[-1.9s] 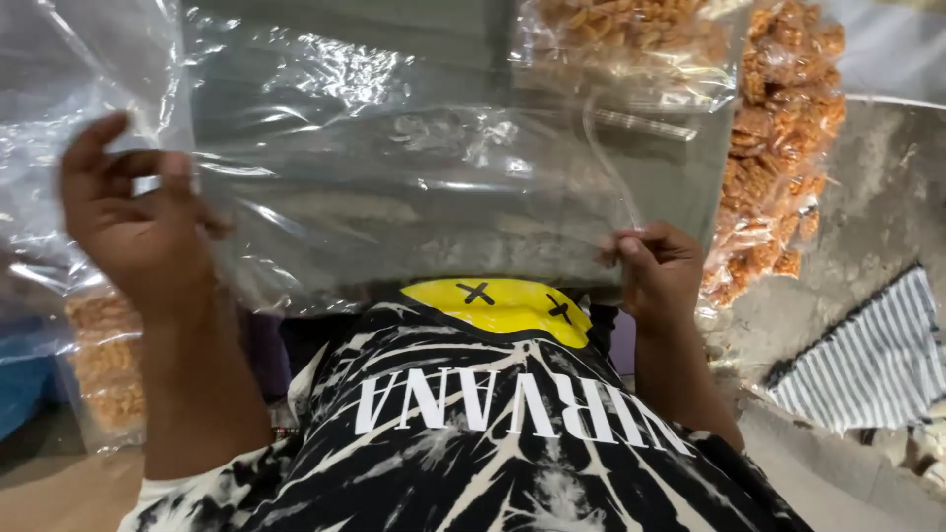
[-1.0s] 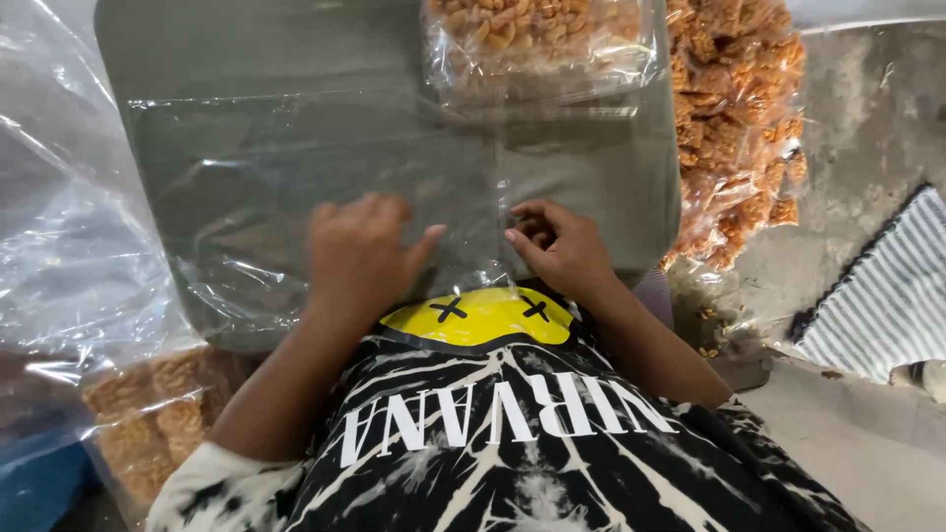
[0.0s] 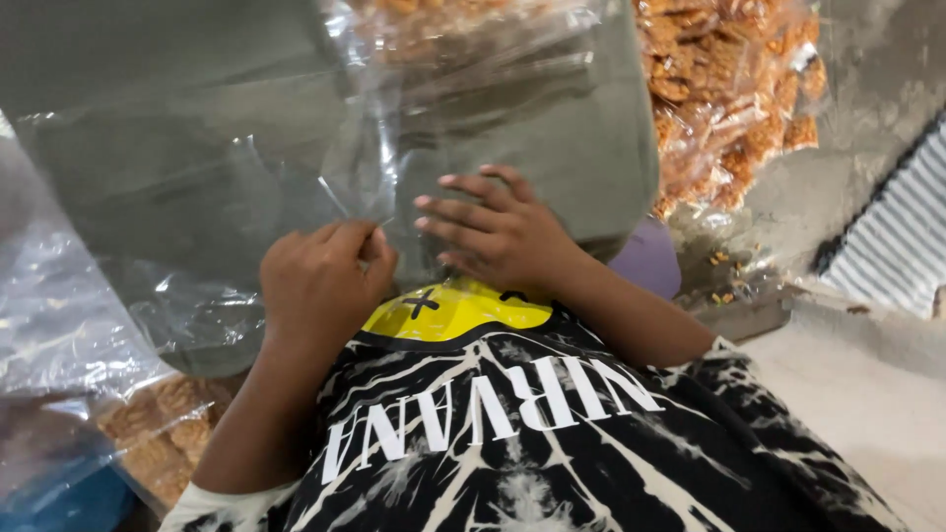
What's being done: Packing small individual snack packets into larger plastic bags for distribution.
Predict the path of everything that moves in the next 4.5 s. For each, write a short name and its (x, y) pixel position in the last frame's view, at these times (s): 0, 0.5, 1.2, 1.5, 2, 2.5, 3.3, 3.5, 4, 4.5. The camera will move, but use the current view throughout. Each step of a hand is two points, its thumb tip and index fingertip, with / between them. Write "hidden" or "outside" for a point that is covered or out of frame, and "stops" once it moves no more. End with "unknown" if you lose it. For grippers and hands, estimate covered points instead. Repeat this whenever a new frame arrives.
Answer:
large clear plastic bag: (222, 222) (261, 201) (258, 191) (278, 210) (246, 251) stops
small orange snack packet: hidden hidden (711, 135) (632, 141) (425, 281) (419, 330) (418, 313) (425, 312) (422, 295) (414, 294)
left hand: (376, 239)/(368, 235) (324, 240)/(330, 242) (336, 226)/(339, 228) (429, 239)/(412, 227) (424, 305)/(413, 260) (398, 316)/(407, 308) (380, 270)/(396, 264) (387, 273)/(393, 264) (408, 279)/(405, 260) (399, 269)/(407, 255)
right hand: (433, 256)/(420, 222) (715, 90)/(720, 84) (703, 123)/(722, 126) (647, 161)/(650, 144) (446, 317)/(437, 193) (426, 319)/(419, 301) (424, 267)/(414, 261) (429, 266)/(420, 259) (439, 256)/(428, 246) (444, 306)/(424, 284)

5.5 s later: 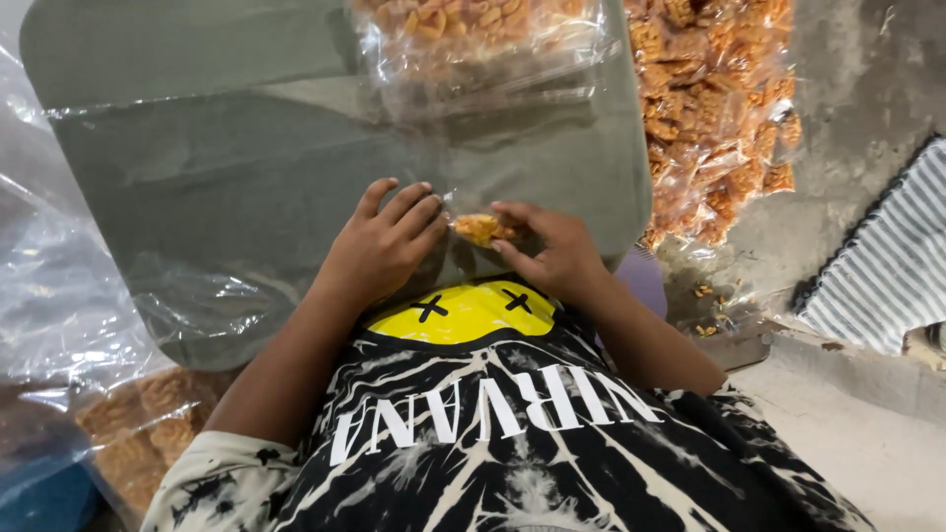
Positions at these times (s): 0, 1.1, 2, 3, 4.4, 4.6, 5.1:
large clear plastic bag: (266, 214) (254, 219) (233, 234) (216, 267) (275, 217) (275, 219) (297, 219)
small orange snack packet: (480, 229) (443, 209) (368, 199) (239, 203) (138, 122) (157, 129) (126, 127)
left hand: (436, 228)/(444, 222) (425, 241)/(435, 225) (432, 263)/(439, 248) (364, 304)/(393, 284) (165, 174)/(98, 120) (148, 182)/(80, 128) (192, 198)/(131, 142)
right hand: (496, 246)/(496, 205) (452, 226)/(447, 193) (389, 243)/(388, 219) (292, 263)/(242, 220) (198, 240)/(139, 185) (199, 230)/(155, 165) (216, 243)/(158, 175)

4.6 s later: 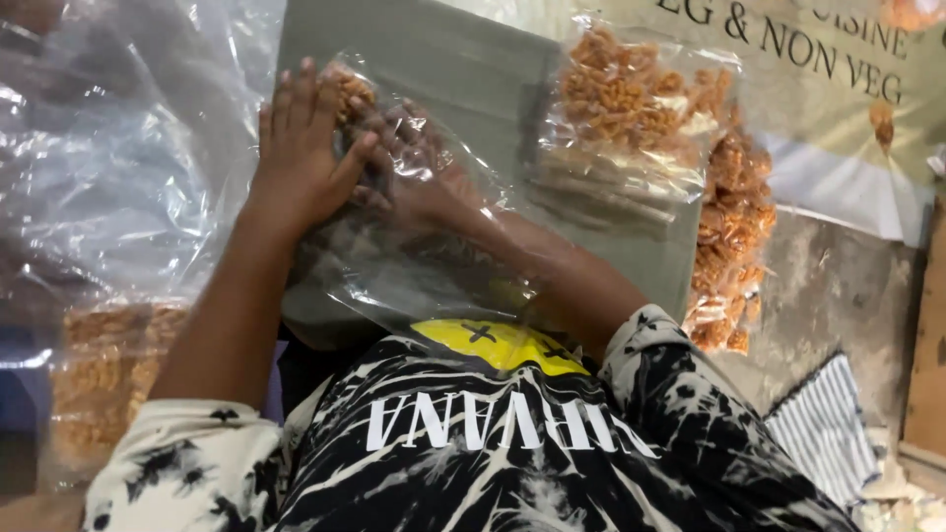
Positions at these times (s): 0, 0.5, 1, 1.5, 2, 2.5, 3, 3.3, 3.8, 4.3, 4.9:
large clear plastic bag: (411, 207) (423, 215) (415, 206) (435, 199) (435, 199) (435, 199) (435, 199) (435, 199) (435, 199) (435, 199) (421, 209)
small orange snack packet: (349, 96) (340, 85) (335, 84) (324, 107) stops
small orange snack packet: hidden hidden hidden hidden hidden (753, 257) (614, 318) (572, 336) (549, 321) (588, 287) (618, 277)
left hand: (371, 135)/(330, 71) (394, 163)/(355, 98) (415, 159)/(361, 92) (510, 254)/(495, 184) (565, 304)/(570, 253) (584, 308)/(596, 255) (590, 303)/(598, 296) (567, 305)/(567, 317) (540, 291)/(542, 287) (548, 284)/(561, 283) (553, 273)/(570, 267)
right hand: (351, 188)/(350, 122) (367, 205)/(350, 131) (534, 270)/(508, 226) (732, 281)/(748, 280) (682, 237)/(693, 224) (785, 261)/(773, 259) (639, 294)/(638, 279) (591, 301)/(583, 298) (568, 325)/(566, 303) (587, 315)/(601, 287) (629, 293)/(645, 269)

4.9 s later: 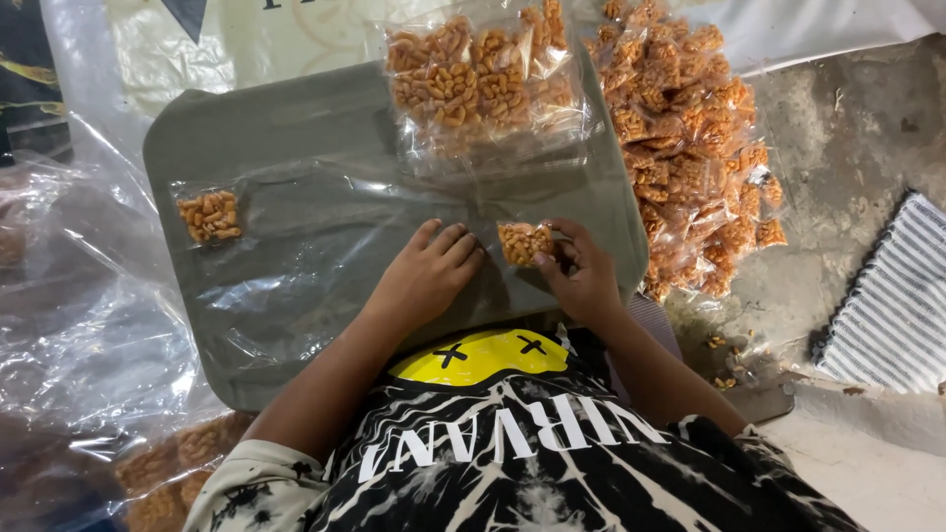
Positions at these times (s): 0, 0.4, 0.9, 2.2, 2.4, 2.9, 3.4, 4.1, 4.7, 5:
large clear plastic bag: (333, 262) (330, 261) (336, 257) (298, 263) (305, 264) (307, 264) (304, 275) (280, 272) (306, 270) (301, 277)
small orange snack packet: (525, 244) (521, 239) (484, 241) (382, 253) (372, 253) (305, 277) (242, 294) (205, 278) (195, 268) (192, 269)
left hand: (465, 267)/(481, 254) (463, 255)/(465, 255) (475, 258)/(474, 260) (419, 283)/(420, 278) (426, 280)/(427, 271) (443, 303)/(450, 289) (453, 309)/(462, 299) (335, 313)/(318, 278) (262, 294)/(179, 274) (259, 295)/(195, 263)
right hand: (540, 255)/(549, 224) (541, 245)/(545, 217) (485, 254)/(490, 227) (398, 255)/(386, 240) (389, 253)/(370, 233) (356, 302)/(325, 279) (300, 311)/(247, 292) (278, 299)/(230, 272) (266, 304)/(224, 274) (305, 298)/(261, 265)

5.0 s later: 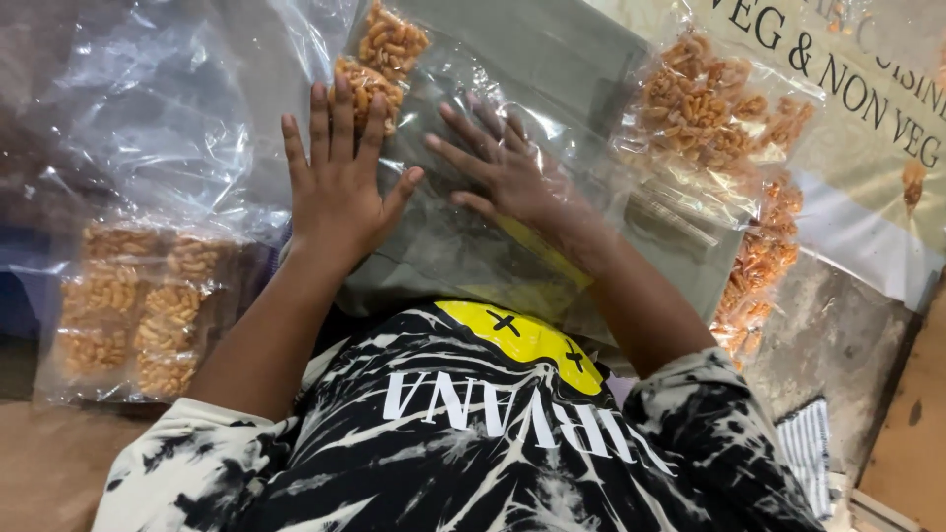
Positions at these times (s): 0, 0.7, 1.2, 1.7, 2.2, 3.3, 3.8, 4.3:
large clear plastic bag: (458, 177) (536, 201) (561, 200) (561, 200) (561, 200) (510, 201) (536, 184) (527, 175)
small orange snack packet: (367, 95) (422, 103) (418, 118) stops
small orange snack packet: hidden hidden hidden (694, 242) (737, 255) (659, 302) (707, 277) (647, 270)
left hand: (418, 168)/(376, 92) (483, 183)/(418, 104) (487, 186)/(441, 112) (486, 181)/(440, 109) (479, 176)/(465, 122) (579, 306)/(612, 302) (633, 302)/(635, 304) (642, 313)/(631, 314)
right hand: (450, 199)/(431, 140) (757, 299)/(757, 293) (699, 254)/(715, 245) (684, 237)/(698, 234) (726, 258)/(746, 247) (655, 313)/(670, 294) (703, 288)/(721, 277) (642, 276)/(658, 268)

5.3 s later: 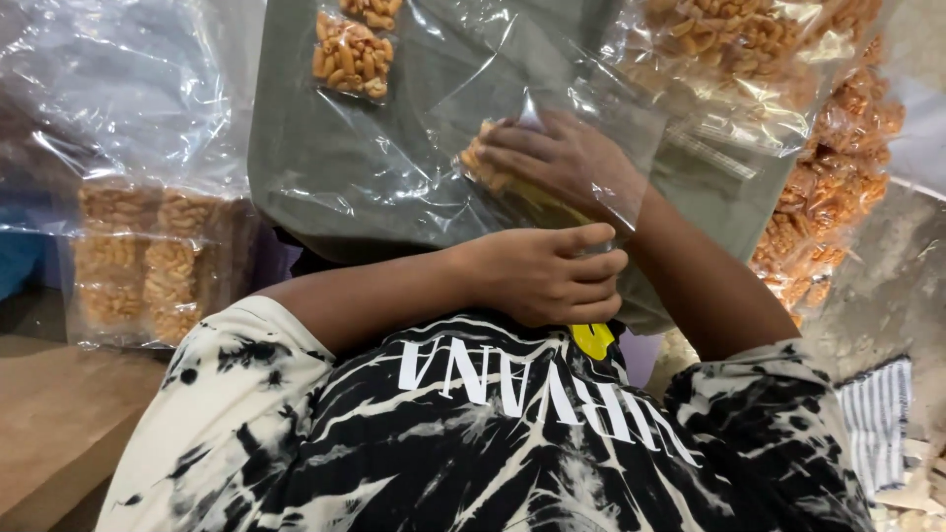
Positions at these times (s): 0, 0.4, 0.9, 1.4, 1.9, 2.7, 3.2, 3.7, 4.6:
large clear plastic bag: (466, 118) (468, 127) (461, 138) (437, 142) (458, 146) (449, 147) (449, 146) (446, 148) (437, 146)
small orange snack packet: (486, 155) (471, 158) (436, 148) (388, 154) (410, 158) (342, 133) (325, 136) (329, 139) (321, 144)
left hand: (595, 306)/(614, 297) (589, 305)/(603, 293) (511, 238)/(520, 206) (395, 174)/(288, 65) (396, 185)/(312, 66) (377, 190)/(291, 75) (374, 192)/(313, 81) (371, 189)/(306, 80) (361, 175)/(292, 78)
right hand: (505, 181)/(482, 157) (482, 198)/(468, 145) (487, 174)/(457, 151) (449, 196)/(409, 166) (500, 189)/(436, 172) (409, 204)/(364, 147) (390, 207)/(345, 140) (408, 200)/(364, 152) (389, 207)/(338, 156)

